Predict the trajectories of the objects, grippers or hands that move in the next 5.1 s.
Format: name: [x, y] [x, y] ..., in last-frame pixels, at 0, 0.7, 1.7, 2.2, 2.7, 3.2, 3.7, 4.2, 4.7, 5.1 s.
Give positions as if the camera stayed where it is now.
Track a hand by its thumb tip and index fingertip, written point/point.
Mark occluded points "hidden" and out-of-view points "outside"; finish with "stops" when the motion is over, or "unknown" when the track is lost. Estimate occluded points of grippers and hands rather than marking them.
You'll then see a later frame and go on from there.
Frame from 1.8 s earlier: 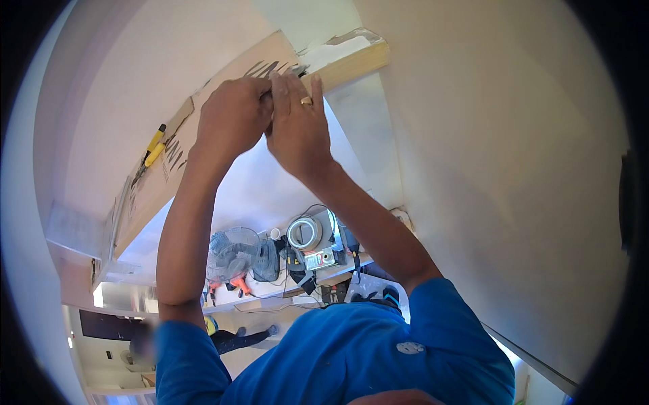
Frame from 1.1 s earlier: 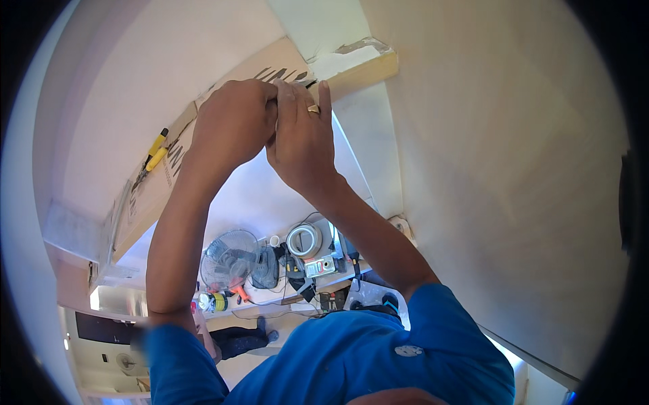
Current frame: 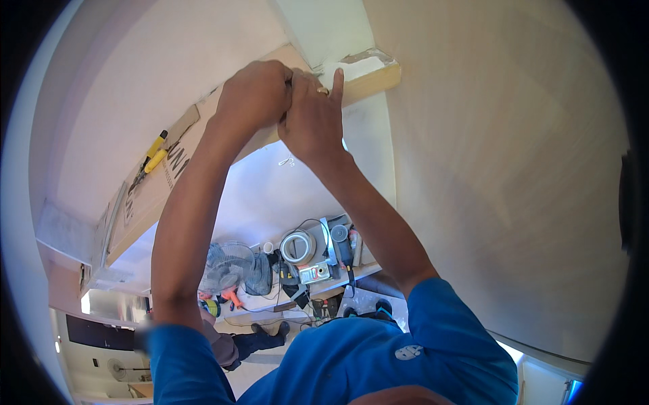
metal putty knife: hidden [244, 117] [267, 89] [271, 84] [289, 64] [288, 56] [317, 46] [316, 52] [321, 56] [326, 54]
left hand: [284, 90]/[281, 94] [235, 130]/[236, 124] [262, 104]/[255, 89] [266, 96]/[258, 83] [268, 71]/[270, 65] [264, 60]/[278, 48] [297, 54]/[290, 56] [296, 57]/[287, 59] [300, 65]/[288, 64] [304, 67]/[291, 62]
right hand: [281, 112]/[296, 76] [337, 76]/[343, 77] [338, 101]/[330, 80] [324, 105]/[324, 71] [321, 103]/[330, 42] [320, 65]/[313, 39] [312, 59]/[309, 53] [318, 58]/[318, 58] [323, 64]/[319, 62] [322, 64]/[319, 63]

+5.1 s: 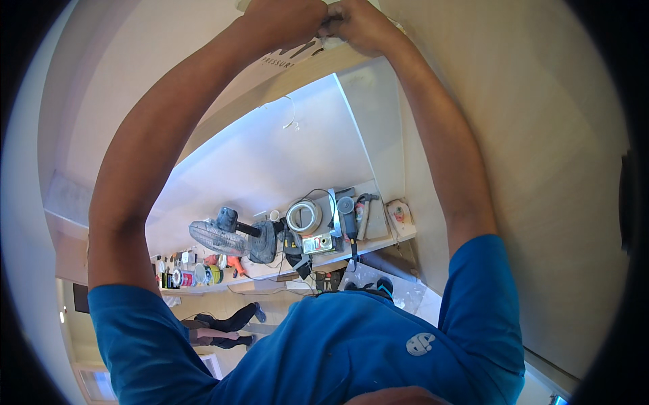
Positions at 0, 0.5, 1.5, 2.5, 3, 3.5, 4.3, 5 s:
metal putty knife: [330, 17] [334, 18] [335, 15] [348, 15] hidden hidden hidden hidden
left hand: [307, 28]/[294, 25] [310, 28]/[294, 26] [310, 23]/[296, 21] [325, 21]/[317, 17] [324, 19]/[318, 12] [338, 21]/[327, 18] [338, 24]/[333, 23] [340, 24]/[334, 23]
right hand: [327, 27]/[324, 26] [328, 32]/[323, 31] [329, 27]/[320, 26] [341, 26]/[335, 23] [326, 16]/[330, 4] [342, 36]/[335, 24] [339, 33]/[333, 21] [345, 32]/[340, 20]

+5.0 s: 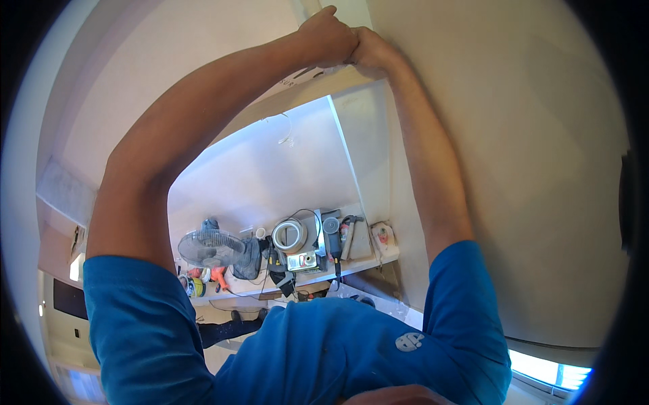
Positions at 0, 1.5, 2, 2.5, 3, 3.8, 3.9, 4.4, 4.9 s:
metal putty knife: hidden hidden [297, 39] [231, 84] [221, 107] [234, 102] stops
left hand: [338, 52]/[332, 50] [342, 56]/[337, 52] [288, 38]/[279, 34] [236, 86]/[226, 86] [225, 108]/[212, 117] [235, 104]/[225, 114] [234, 105]/[224, 116] [236, 105]/[226, 116] [237, 103]/[228, 112]
right hand: [342, 59]/[338, 48] [341, 62]/[332, 47] [334, 68]/[327, 61] [363, 68]/[360, 64] [358, 72]/[354, 70] [386, 83]/[378, 61] [366, 94]/[359, 68] [313, 69]/[331, 62] [378, 61]/[407, 58]

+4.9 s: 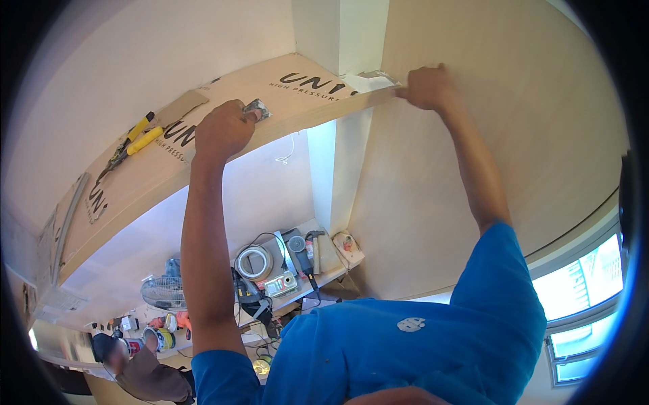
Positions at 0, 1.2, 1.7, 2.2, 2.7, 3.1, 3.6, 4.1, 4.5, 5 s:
metal putty knife: [253, 110] [231, 129] [248, 110] [251, 107] [249, 109] [245, 109] [242, 112] [322, 65] [327, 68] [331, 66]
left hand: [256, 112]/[238, 122] [232, 128]/[224, 130] [250, 112]/[233, 124] [254, 108]/[239, 120] [251, 111]/[236, 121] [248, 111]/[233, 124] [242, 114]/[231, 125] [320, 69]/[311, 66] [326, 69]/[317, 69] [329, 70]/[320, 68]
right hand: [393, 87]/[409, 86] [497, 194]/[509, 151] [446, 115]/[452, 96] [375, 109]/[378, 81] [329, 87]/[335, 85] [368, 79]/[361, 72] [358, 79]/[350, 74] [365, 95]/[366, 82] stops

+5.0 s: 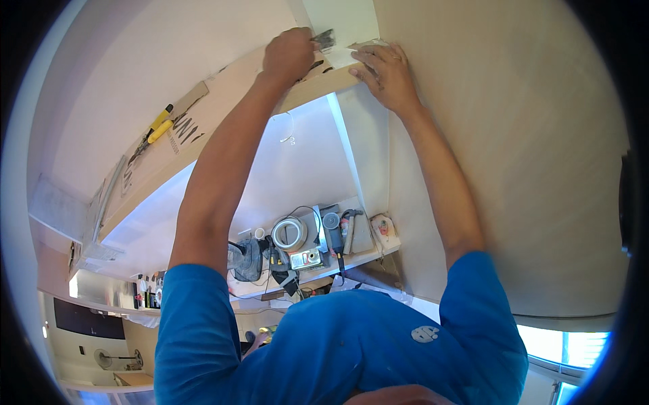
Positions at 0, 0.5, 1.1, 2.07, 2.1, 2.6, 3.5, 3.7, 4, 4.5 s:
metal putty knife: [318, 42] [328, 47] [337, 51] [332, 43] [334, 42] [329, 40] [327, 38] [337, 37] [342, 38] [350, 38]
left hand: [316, 46]/[307, 46] [315, 51]/[315, 47] [322, 54]/[329, 48] [316, 49]/[314, 45] [317, 50]/[314, 46] [313, 47]/[311, 44] [312, 43]/[310, 42] [324, 43]/[323, 38] [325, 44]/[325, 43] [329, 43]/[336, 37]
right hand: [353, 70]/[356, 54] [351, 71]/[354, 54] [365, 80]/[366, 59] [373, 82]/[366, 61] [374, 82]/[368, 61] [371, 81]/[366, 60] [373, 84]/[368, 59] [372, 84]/[368, 59] [369, 83]/[365, 57] [380, 83]/[368, 59]

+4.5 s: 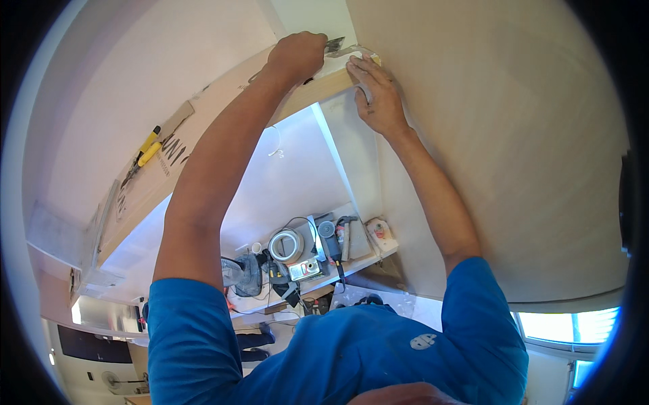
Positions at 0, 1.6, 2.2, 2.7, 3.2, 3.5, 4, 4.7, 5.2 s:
metal putty knife: [331, 46] hidden hidden [235, 92] stops
left hand: [310, 53]/[317, 46] [265, 94]/[263, 90] [266, 89]/[269, 93] [226, 103]/[227, 103] [224, 104]/[228, 104] [226, 102]/[228, 103] [225, 104]/[227, 107] [228, 103]/[228, 107] [228, 98]/[230, 89]
right hand: [363, 89]/[349, 65] [368, 28]/[378, 25] [378, 22]/[386, 34] [355, 47]/[363, 42] [351, 48]/[363, 44] [343, 50]/[359, 48] [354, 75]/[361, 61] [382, 81]/[392, 53] [369, 87]/[368, 55]

